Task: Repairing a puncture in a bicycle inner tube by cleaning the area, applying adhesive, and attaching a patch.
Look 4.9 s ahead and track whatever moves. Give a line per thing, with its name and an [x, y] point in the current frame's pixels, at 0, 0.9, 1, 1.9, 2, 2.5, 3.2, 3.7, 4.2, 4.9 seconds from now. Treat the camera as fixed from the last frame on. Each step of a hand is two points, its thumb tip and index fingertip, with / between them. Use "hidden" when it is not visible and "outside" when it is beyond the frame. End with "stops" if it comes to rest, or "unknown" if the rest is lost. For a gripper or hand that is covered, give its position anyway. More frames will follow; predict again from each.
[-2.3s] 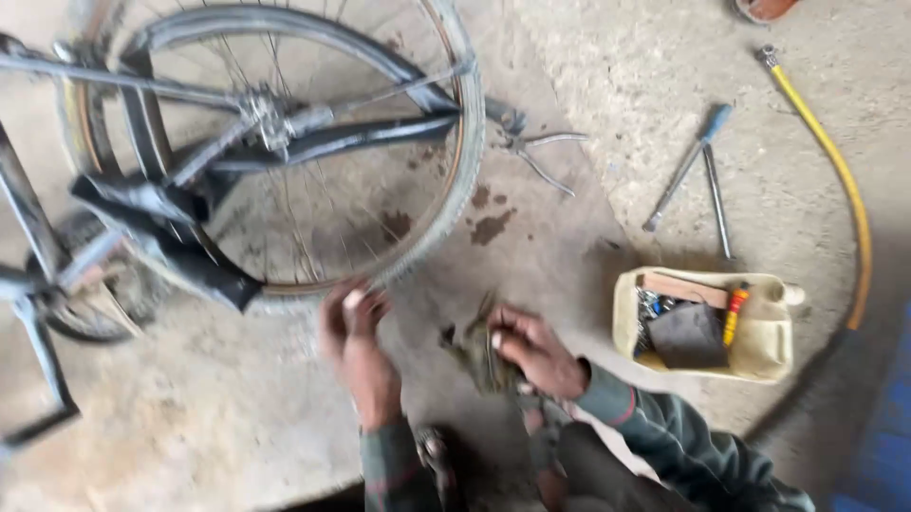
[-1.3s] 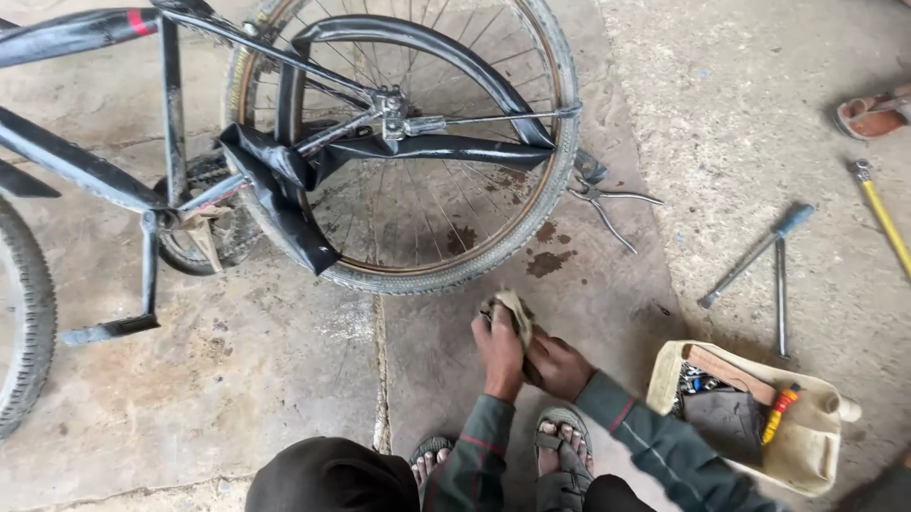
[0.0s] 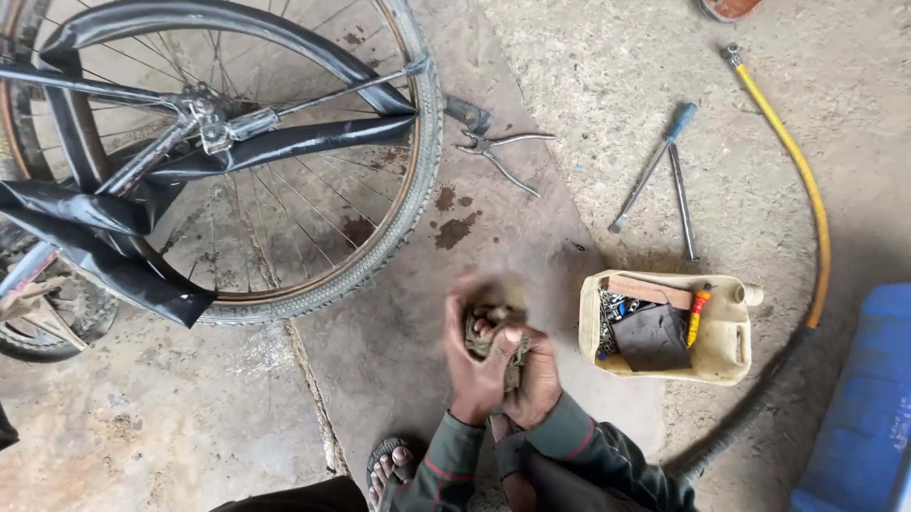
olive-green cloth rag: [492, 327] [470, 303] [491, 296] [631, 260] [683, 306] stops
black bicycle inner tube: [235, 154] [235, 154] [235, 154] [235, 154] [235, 154] [180, 134] [377, 236] [412, 249] [393, 250] [418, 280]
left hand: [498, 316]/[472, 282] [433, 267]/[450, 271] [451, 283]/[468, 276] [399, 282]/[414, 230] [291, 242]/[243, 186] [100, 254]/outside [119, 174]/[83, 114] [373, 241]/[380, 255] [386, 249]/[383, 258] [404, 259]/[394, 259]
right hand: [517, 313]/[496, 305] [487, 322]/[480, 283] [497, 298]/[507, 258] [613, 280]/[629, 256] [500, 264]/[500, 241] [244, 152]/[233, 127] [514, 297]/[521, 294] [510, 309]/[520, 309] [467, 289]/[470, 262] [445, 298]/[446, 295]

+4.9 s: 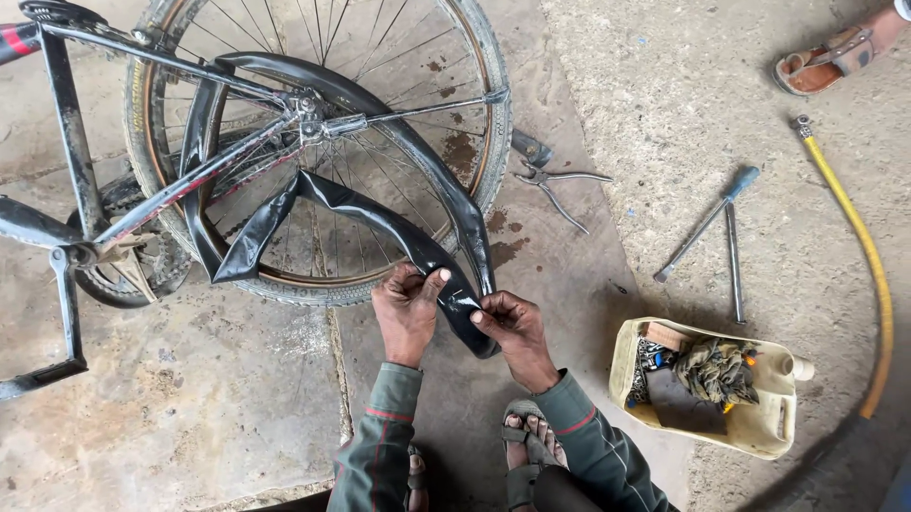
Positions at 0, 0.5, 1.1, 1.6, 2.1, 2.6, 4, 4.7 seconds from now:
olive-green cloth rag: [715, 371] [715, 371] [715, 371] [715, 371] [715, 371] [715, 371] [730, 371] [510, 266]
black bicycle inner tube: [453, 296] [459, 293] [451, 277] [492, 269] [516, 298] [504, 308] [532, 310] [499, 312]
left hand: [444, 271]/[436, 270] [445, 273]/[437, 277] [448, 269]/[437, 260] [476, 286]/[478, 281] [508, 323]/[507, 272] [513, 347]/[514, 333] [553, 278]/[563, 291] [478, 265]/[520, 246]
right hand: [474, 314]/[476, 313] [480, 306]/[476, 310] [449, 352]/[441, 345] [551, 301]/[570, 267] [564, 294]/[583, 268] [496, 272]/[502, 264] [750, 386]/[766, 374] [519, 289]/[508, 270]

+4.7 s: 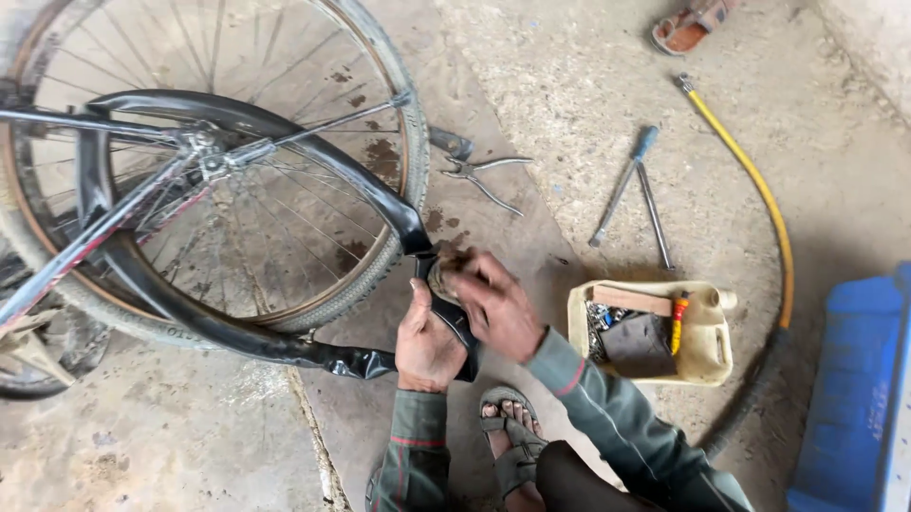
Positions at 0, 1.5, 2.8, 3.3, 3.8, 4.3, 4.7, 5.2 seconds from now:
olive-green cloth rag: [450, 273] [445, 352] [398, 327] [442, 328] [425, 365] [429, 386] [382, 291] [369, 292]
black bicycle inner tube: [450, 320] [420, 304] [378, 278] [394, 299] [381, 301] [371, 302] [361, 294] [368, 319]
left hand: [417, 279]/[455, 249] [371, 284]/[420, 240] [358, 292]/[395, 235] [349, 293]/[384, 230] [329, 294]/[370, 224] [307, 287]/[356, 213] [311, 291]/[346, 228] [313, 290]/[351, 230]
right hand: [464, 293]/[449, 277] [467, 313]/[450, 293] [451, 322]/[423, 298] [480, 303]/[457, 290] [488, 346]/[455, 320] [492, 349]/[473, 328] [430, 335]/[400, 308] [412, 319]/[370, 298]

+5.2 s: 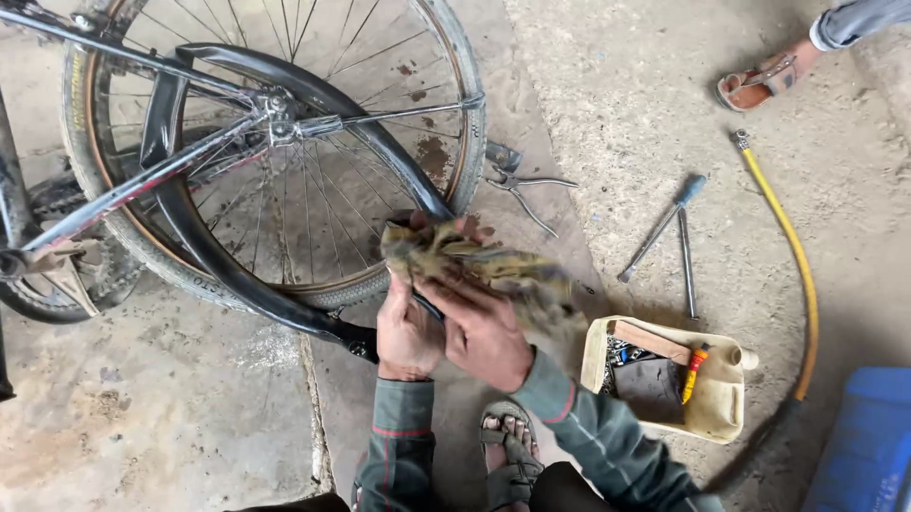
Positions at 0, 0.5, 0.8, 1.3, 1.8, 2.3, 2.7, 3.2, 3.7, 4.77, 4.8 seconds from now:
olive-green cloth rag: [477, 267] [460, 241] [470, 344] [592, 308] [519, 334] [531, 284] [537, 301] [520, 291] [537, 284] [529, 292] [521, 294]
black bicycle inner tube: [427, 304] [428, 289] [416, 285] [497, 233] [508, 236] [512, 247] [526, 253] [529, 232] [535, 232] [519, 232] [522, 229]
left hand: [387, 266]/[427, 221] [396, 273]/[432, 227] [376, 268]/[410, 216] [504, 254]/[510, 255] [521, 223]/[535, 213] [531, 224]/[536, 220] [525, 216]/[555, 219] [514, 210]/[563, 197] [510, 223]/[568, 210] [507, 236]/[563, 228] [506, 234]/[565, 229]
right hand: [463, 316]/[432, 286] [483, 304]/[453, 277] [489, 381]/[459, 363] [620, 314]/[625, 291] [538, 313]/[539, 296] [505, 293]/[517, 271] [526, 292]/[534, 272] [515, 317]/[527, 290] [534, 318]/[536, 284] [547, 300]/[538, 290] [538, 300]/[528, 290]

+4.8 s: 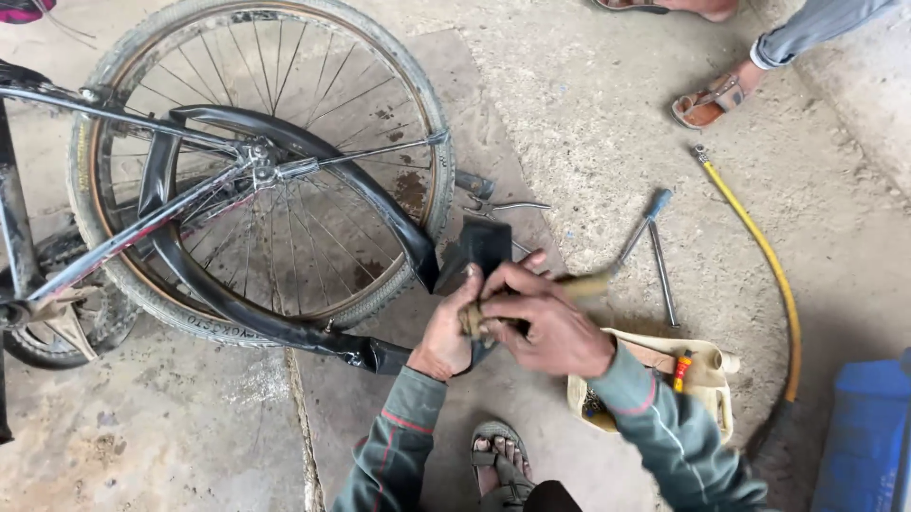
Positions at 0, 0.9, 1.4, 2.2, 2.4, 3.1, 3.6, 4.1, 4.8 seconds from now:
olive-green cloth rag: [484, 319] [549, 296] [506, 414] [487, 271] [477, 358] [505, 313] [516, 281] [454, 330] [449, 332]
black bicycle inner tube: [484, 256] [485, 286] [485, 290] [479, 239] [475, 282] [457, 293] [424, 297] [416, 295] [422, 286]
left hand: [466, 262]/[527, 253] [465, 270]/[528, 253] [463, 270]/[512, 246] [450, 259]/[504, 239] [442, 262]/[495, 230] [442, 289]/[457, 285] [415, 285]/[455, 248] [391, 277]/[433, 229] [406, 276]/[436, 229]
right hand: [501, 323]/[490, 314] [551, 311]/[543, 294] [526, 365]/[517, 351] [487, 312]/[486, 284] [481, 372]/[476, 349] [487, 279]/[488, 282] [502, 251]/[497, 241] [467, 360]/[454, 349] [451, 373]/[436, 349]

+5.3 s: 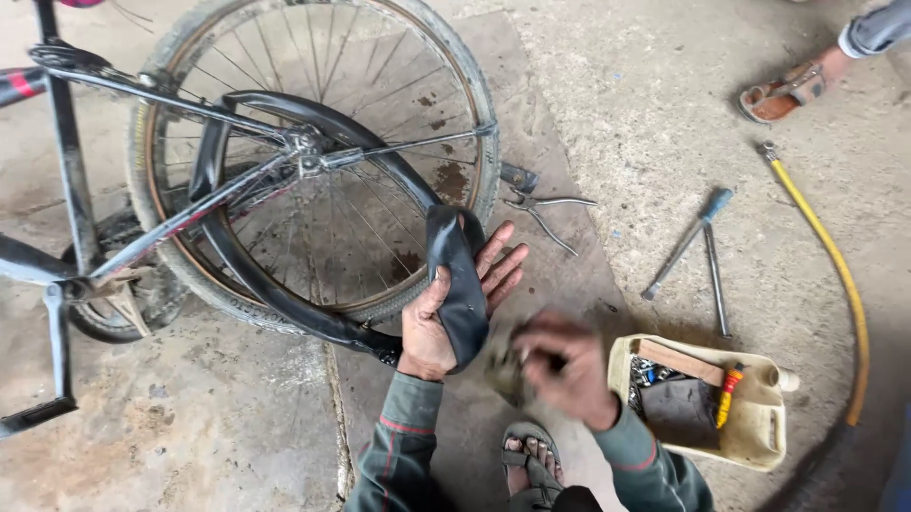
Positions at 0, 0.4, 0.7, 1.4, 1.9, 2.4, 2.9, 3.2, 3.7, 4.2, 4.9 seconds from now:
olive-green cloth rag: [508, 364] [492, 319] [473, 347] [485, 357] [508, 301] [502, 336] [548, 321] [518, 311] [513, 317] [734, 399] [736, 409]
black bicycle inner tube: [460, 289] [462, 292] [467, 270] [474, 271] [480, 278] [491, 272] [483, 298] [479, 294] [477, 285] [464, 290] [470, 296]
left hand: [439, 270]/[477, 216] [434, 275]/[485, 225] [440, 272]/[481, 220] [448, 268]/[492, 226] [455, 273]/[512, 246] [463, 267]/[505, 224] [457, 276]/[512, 248] [448, 276]/[491, 233] [454, 265]/[490, 236] [429, 263]/[484, 221] [435, 296]/[474, 290]
right hand: [529, 354]/[517, 342] [511, 350]/[495, 340] [499, 363]/[484, 349] [503, 374]/[492, 360] [524, 330]/[504, 313] [510, 367]/[497, 340] [557, 332]/[543, 315] [531, 333]/[517, 323] [507, 342]/[498, 330] [749, 402]/[740, 397] [484, 300]/[484, 304]

